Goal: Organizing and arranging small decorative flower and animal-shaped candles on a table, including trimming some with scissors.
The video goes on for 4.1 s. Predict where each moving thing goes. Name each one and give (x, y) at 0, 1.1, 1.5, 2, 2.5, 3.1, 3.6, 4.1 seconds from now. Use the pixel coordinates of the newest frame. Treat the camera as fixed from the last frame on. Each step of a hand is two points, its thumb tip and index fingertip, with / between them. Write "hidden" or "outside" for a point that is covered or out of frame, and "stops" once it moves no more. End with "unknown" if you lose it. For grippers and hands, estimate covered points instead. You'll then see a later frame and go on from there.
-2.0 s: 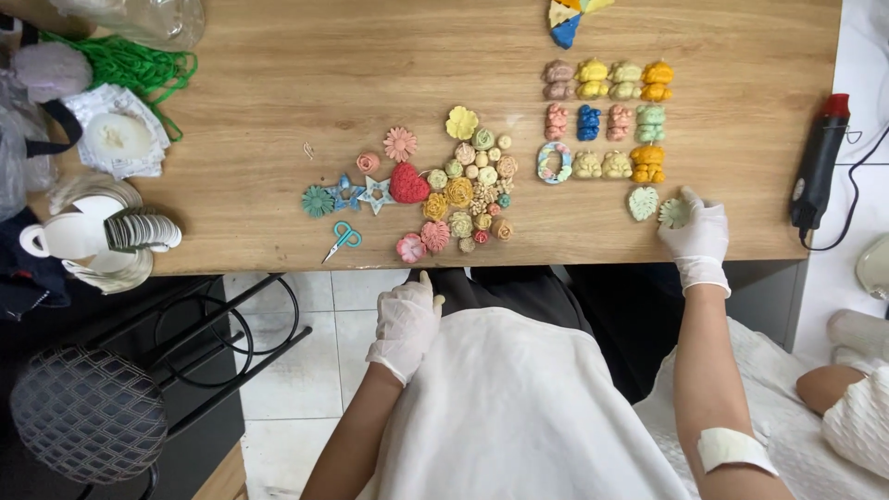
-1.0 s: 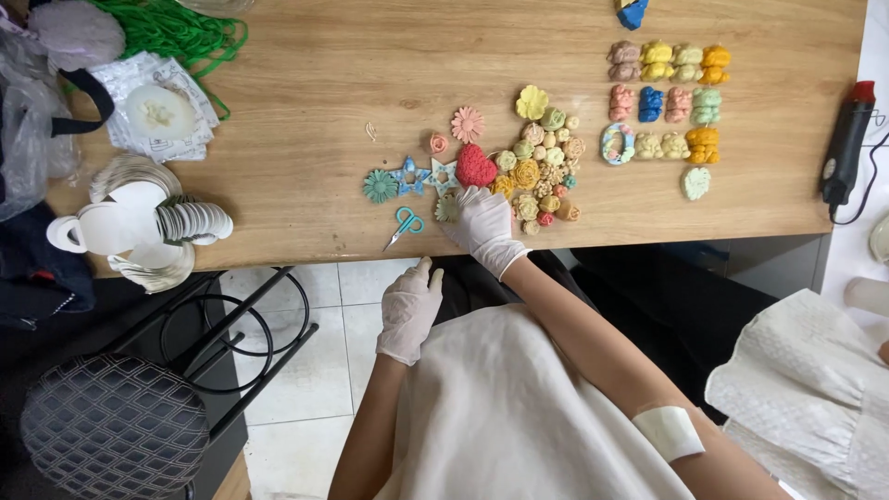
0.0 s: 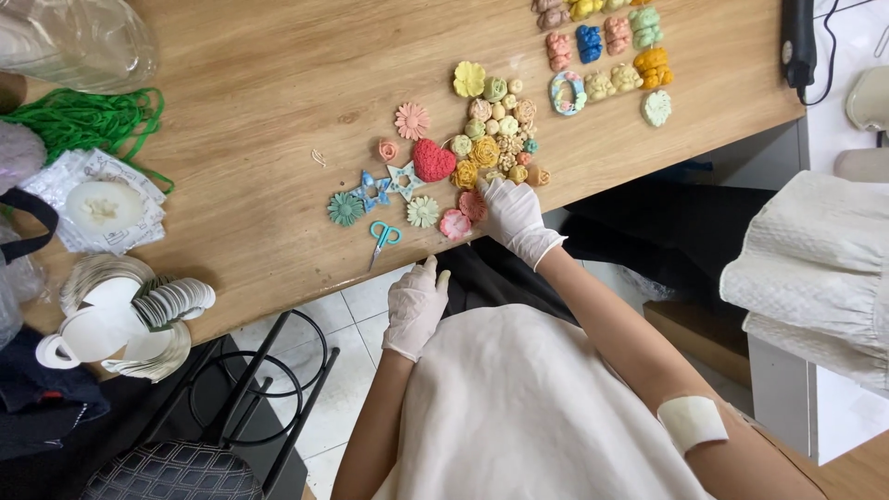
pink leaf-shaped candle: (472, 206) (612, 145) (611, 132) (616, 126) (628, 127) stops
left hand: (447, 273)/(432, 259) (485, 263)/(466, 246) (508, 264)/(489, 246) (515, 263)/(495, 244) (516, 259)/(495, 241) (519, 259)/(500, 238) (518, 262)/(499, 240) (515, 265)/(495, 244)
right hand: (477, 220)/(481, 177) (611, 162)/(636, 128) (617, 149)/(635, 109) (622, 143)/(634, 106) (646, 154)/(682, 106) (646, 139)/(667, 98) (648, 142)/(677, 97) (618, 152)/(640, 107)

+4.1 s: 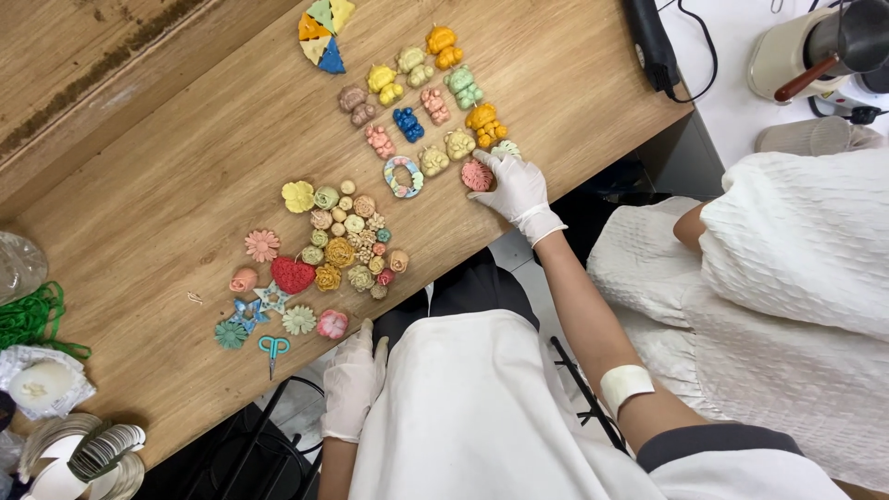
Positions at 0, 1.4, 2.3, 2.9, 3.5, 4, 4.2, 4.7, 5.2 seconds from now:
pink leaf-shaped candle: (476, 175) (303, 346) (177, 362) (178, 311) (173, 313) (184, 306) (186, 305) (193, 298) (180, 317)
small teal scissors: (272, 353) (272, 353) (266, 325) (238, 307) (195, 327) (206, 322) (207, 321) (222, 308) (234, 321)
left hand: (385, 341)/(366, 321) (278, 369)/(290, 328) (169, 374)/(161, 362) (174, 329)/(165, 303) (173, 331)/(157, 302) (185, 323)/(167, 295) (187, 322)/(170, 294) (194, 317)/(179, 290) (141, 330)/(186, 296)
right hand: (471, 201)/(478, 153) (331, 344)/(307, 305) (276, 327)/(280, 315) (237, 314)/(259, 325) (191, 326)/(217, 334) (200, 324)/(229, 332) (203, 323)/(229, 332) (223, 316)/(244, 323) (235, 334)/(248, 321)

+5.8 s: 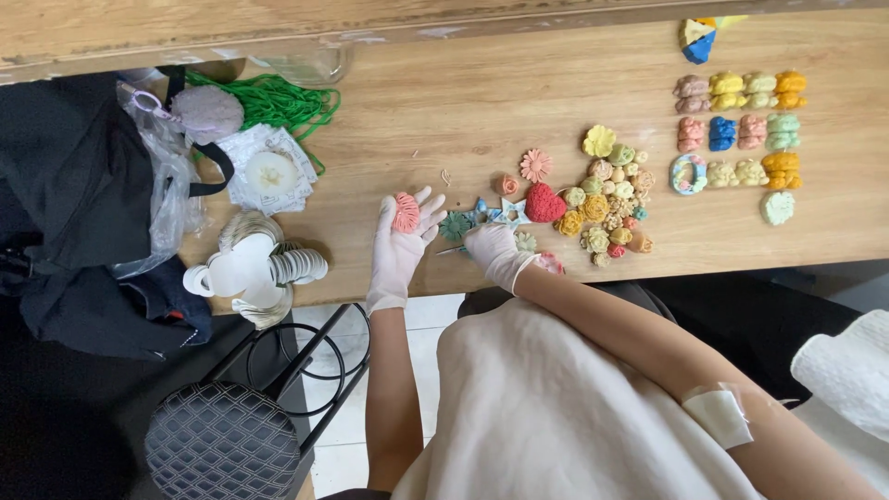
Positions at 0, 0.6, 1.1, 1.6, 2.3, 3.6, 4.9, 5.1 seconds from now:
pink leaf-shaped candle: (404, 212) (555, 215) (745, 248) (756, 216) (760, 215) (738, 189) stops
left hand: (385, 199)/(427, 192) (511, 196)/(542, 192) (667, 233)/(682, 237) (661, 254)/(658, 254) (678, 263)/(665, 263) (586, 257)/(591, 251) (404, 153)/(410, 145) (400, 147)/(404, 136)
right hand: (481, 245)/(479, 243) (548, 249)/(577, 195) (692, 257)/(737, 235) (711, 224)/(753, 207) (710, 222)/(758, 200) (710, 225)/(808, 212) (691, 285)/(716, 271) (687, 285)/(704, 272)

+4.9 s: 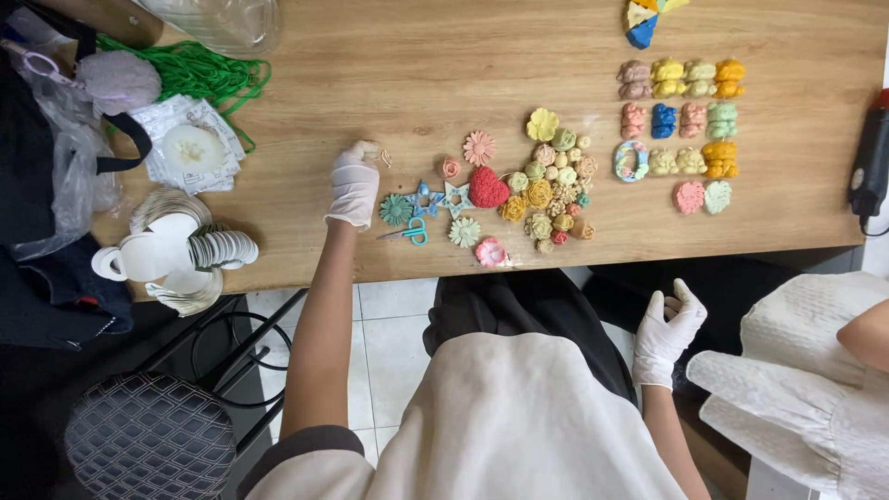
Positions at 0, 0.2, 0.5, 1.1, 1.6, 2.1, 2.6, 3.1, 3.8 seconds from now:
small wick trimmings: (386, 158) (386, 158) (392, 148) (385, 138) hidden hidden hidden hidden hidden
left hand: (366, 155)/(373, 146) (362, 149)/(365, 138) (403, 150)/(385, 131) (386, 150)/(383, 136) (429, 186)/(430, 171) (690, 414)/(700, 409) outside outside (825, 494)/(832, 485)
right hand: (654, 295)/(678, 282) (651, 295)/(667, 283) (639, 293)/(650, 281) (635, 294)/(642, 287) (633, 282)/(619, 271) (701, 385)/(678, 359) outside outside outside

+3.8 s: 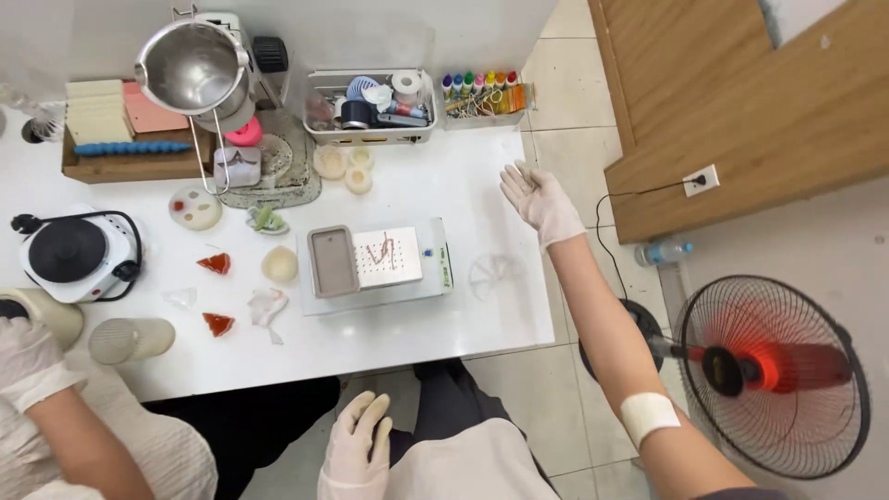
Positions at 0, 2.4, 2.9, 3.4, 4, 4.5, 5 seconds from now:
right hand: (530, 169)/(515, 162) outside outside outside outside outside outside

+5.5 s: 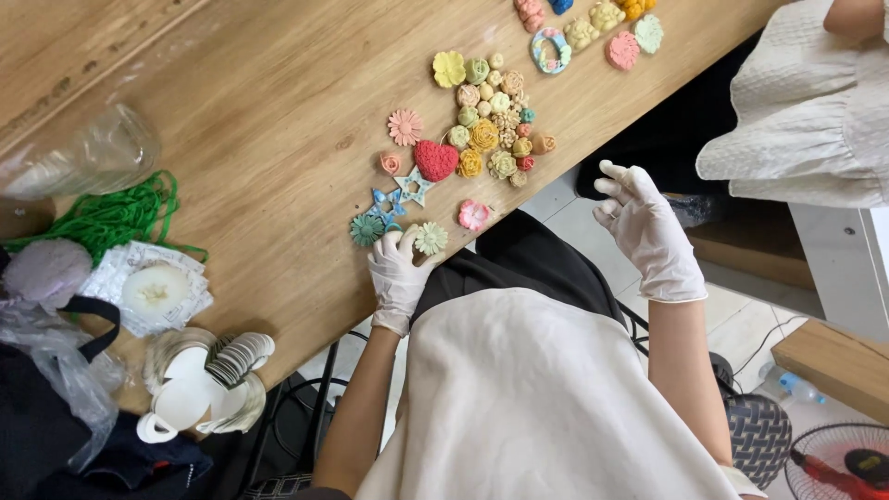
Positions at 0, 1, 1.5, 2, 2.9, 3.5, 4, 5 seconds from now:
pale green daisy candle: (431, 239) (589, 194) (499, 212) (330, 187) (337, 141) stops
teal daisy candle: (367, 229) (367, 229) (367, 229) (367, 229) (354, 225) (306, 183) (296, 167) (305, 160)
pink daisy candle: (404, 126) (404, 126) (404, 126) (404, 126) (379, 118) (364, 125) stops
pink and white blossom candle: (474, 215) (474, 215) (474, 215) (474, 215) (474, 215) (474, 215) (474, 215) (454, 217)
left hand: (444, 257)/(415, 229) (611, 212)/(569, 185) (522, 224)/(479, 211) (351, 197)/(308, 190) (354, 244)/(335, 205) (329, 198)/(285, 174) (323, 183)/(275, 156) (432, 255)/(409, 239)
right hand: (633, 168)/(601, 167) (602, 190)/(591, 191) (585, 180)/(566, 180) (435, 150)/(426, 130) (400, 124)/(392, 94) (519, 225)/(513, 205) (493, 251)/(480, 232) (458, 233)/(464, 207)

